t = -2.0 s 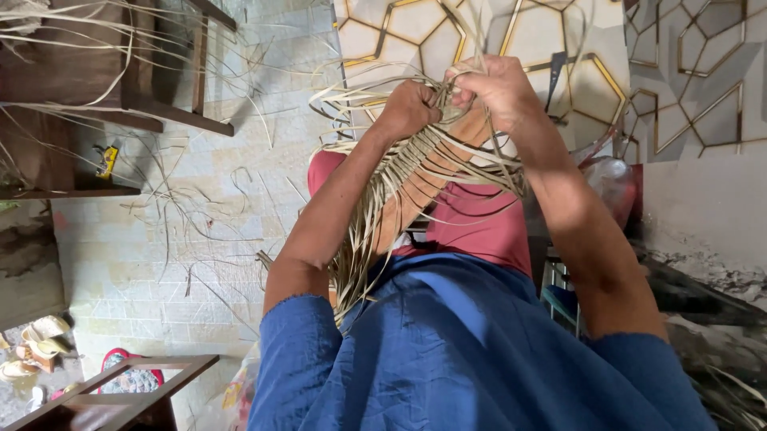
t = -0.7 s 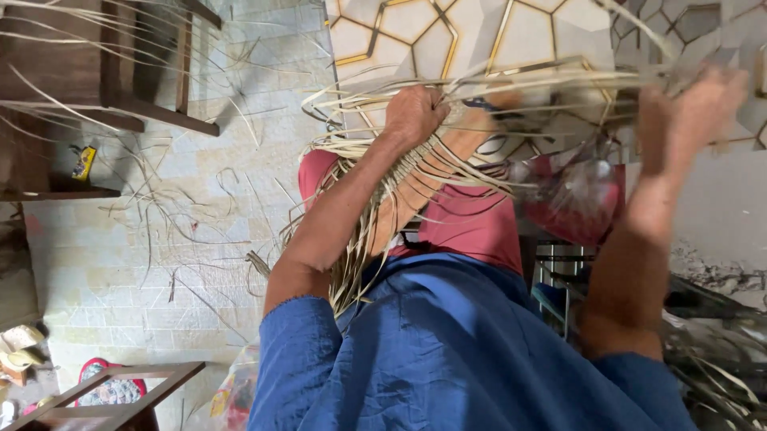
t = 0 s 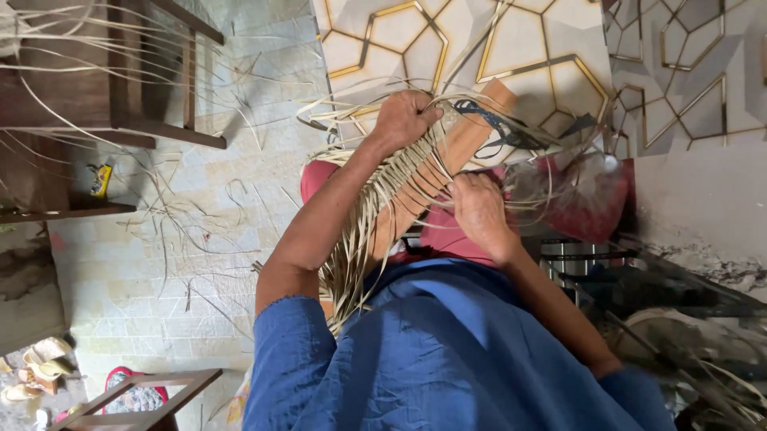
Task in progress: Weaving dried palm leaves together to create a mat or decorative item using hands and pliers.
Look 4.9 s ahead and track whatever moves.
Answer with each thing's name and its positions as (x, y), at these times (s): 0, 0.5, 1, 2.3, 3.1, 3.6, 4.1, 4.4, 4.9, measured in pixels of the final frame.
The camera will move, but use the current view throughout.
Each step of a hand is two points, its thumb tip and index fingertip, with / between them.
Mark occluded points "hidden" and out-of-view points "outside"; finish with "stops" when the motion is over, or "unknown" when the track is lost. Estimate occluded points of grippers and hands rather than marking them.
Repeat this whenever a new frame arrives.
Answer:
left hand: (438, 113)/(429, 122) (377, 19)/(351, 36) (441, 121)/(419, 130) (428, 96)/(416, 113) (263, 48)/(169, 44) (414, 117)/(415, 137) (410, 123)/(426, 126) (411, 117)/(419, 131) (419, 117)/(417, 124)
right hand: (448, 187)/(458, 190) (453, 185)/(461, 192) (458, 119)/(462, 116) (444, 117)/(444, 110) (438, 100)/(428, 101) (433, 81)/(432, 77) (425, 104)/(429, 116) (433, 86)/(432, 99) (426, 138)/(432, 136)

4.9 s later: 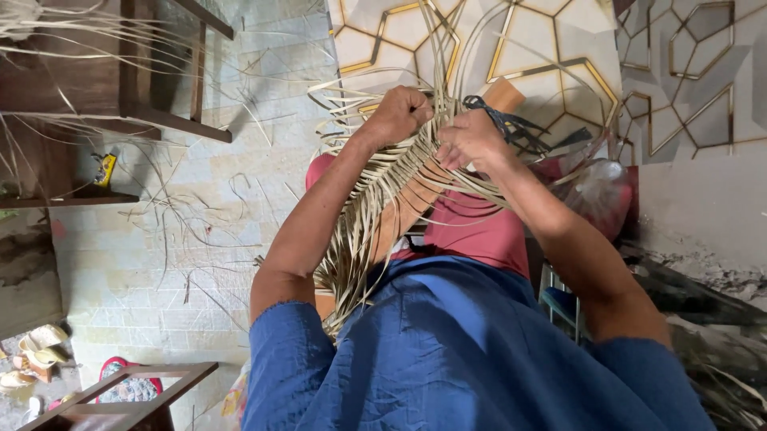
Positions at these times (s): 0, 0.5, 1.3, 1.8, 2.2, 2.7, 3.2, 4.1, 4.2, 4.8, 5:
right hand: (436, 134)/(441, 133) (434, 133)/(437, 135) (441, 103)/(437, 102) (443, 105)/(446, 99) (429, 132)/(433, 136) (433, 125)/(443, 131) (449, 91)/(446, 84) (453, 120)/(451, 131) (444, 116)/(449, 126) (446, 114)/(448, 119) (446, 97)/(452, 101)

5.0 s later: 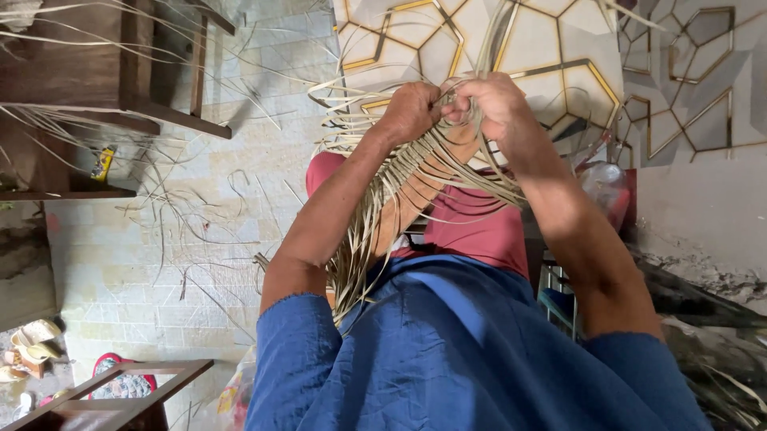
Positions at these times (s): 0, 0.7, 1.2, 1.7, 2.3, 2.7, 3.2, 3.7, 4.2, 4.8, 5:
left hand: (440, 109)/(432, 114) (441, 106)/(440, 119) (457, 111)/(452, 111) (453, 110)/(449, 111) outside (443, 92)/(433, 106) (471, 110)/(448, 105) (448, 100)/(446, 101) (448, 82)/(438, 100) (476, 60)/(490, 54) outside
right hand: (452, 95)/(457, 100) (445, 113)/(450, 109) (561, 92)/(569, 82) (461, 159)/(471, 135) (467, 174)/(472, 179) (551, 158)/(560, 161) (472, 102)/(458, 91) (462, 103)/(458, 106) (461, 108)/(458, 97) (461, 105)/(470, 115) (457, 107)/(456, 101)

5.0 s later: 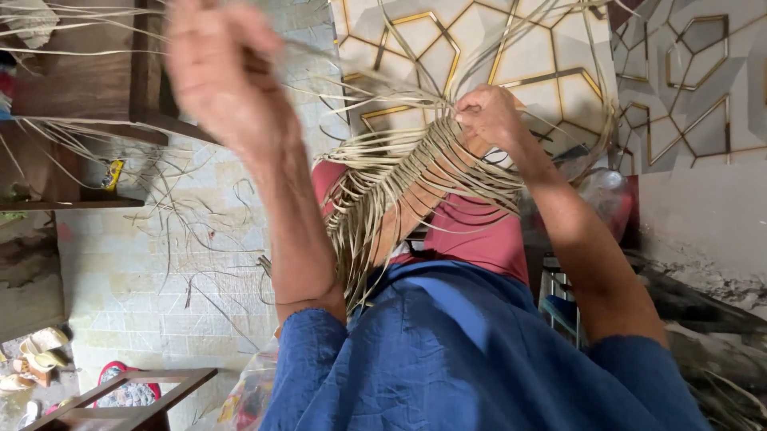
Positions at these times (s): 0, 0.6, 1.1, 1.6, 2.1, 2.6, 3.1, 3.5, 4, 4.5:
left hand: (220, 14)/outside (438, 106)/(434, 103) (437, 117)/(429, 119) (424, 123)/(428, 117) (425, 114)/(437, 120) (433, 115)/(428, 123) (429, 119)/(425, 122) (419, 113)/(424, 124) (434, 116)/(428, 115) (432, 113)/(420, 121)
right hand: (454, 116)/(453, 111) (428, 80)/(437, 93) (463, 33)/(465, 32) (439, 88)/(441, 93) (433, 143)/(441, 153) (431, 132)/(438, 147) (452, 91)/(439, 82) (440, 99)/(443, 95) (440, 98)/(440, 104) (442, 87)/(439, 83)

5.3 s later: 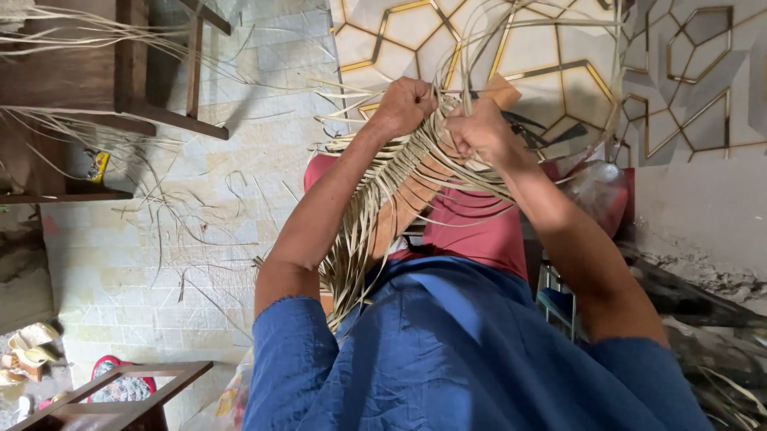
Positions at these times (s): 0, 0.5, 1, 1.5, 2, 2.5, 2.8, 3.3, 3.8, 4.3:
woven palm leaf piece: (388, 177) (389, 176) (390, 174) (388, 175) (392, 174) (395, 173) (402, 171) (398, 165) (391, 170) (397, 183)
left hand: (434, 102)/(416, 110) (438, 108)/(422, 113) (439, 95)/(426, 111) (437, 104)/(421, 109) (440, 109)/(430, 114) (452, 96)/(428, 109) (454, 106)/(453, 89) outside/(405, 1) (406, 37)/(395, 61) (452, 127)/(414, 122)
right hand: (443, 120)/(451, 133) (456, 56)/(444, 55) (450, 99)/(454, 99) (453, 112)/(458, 114) (455, 89)/(451, 79) (580, 6)/outside (459, 153)/(460, 119) (483, 189)/(486, 200) (559, 103)/(559, 120) (492, 93)/(489, 75)

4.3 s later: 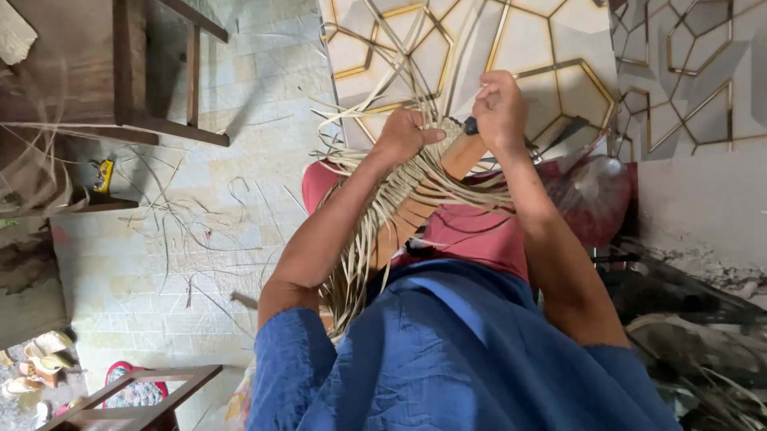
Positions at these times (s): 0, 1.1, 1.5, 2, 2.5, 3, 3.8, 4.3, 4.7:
left hand: (446, 134)/(408, 130) (451, 142)/(451, 133) (449, 133)/(440, 140) (447, 134)/(449, 129) (450, 130)/(421, 128) (449, 130)/(440, 130) (447, 121)/(435, 126) (450, 124)/(438, 127) (445, 113)/(437, 122)
right hand: (486, 98)/(481, 80) (441, 124)/(444, 121) (452, 116)/(453, 115) (459, 117)/(457, 106) (457, 109)/(456, 110) (471, 117)/(478, 113) (452, 120)/(454, 116) (444, 126)/(450, 119) (448, 132)/(450, 122)

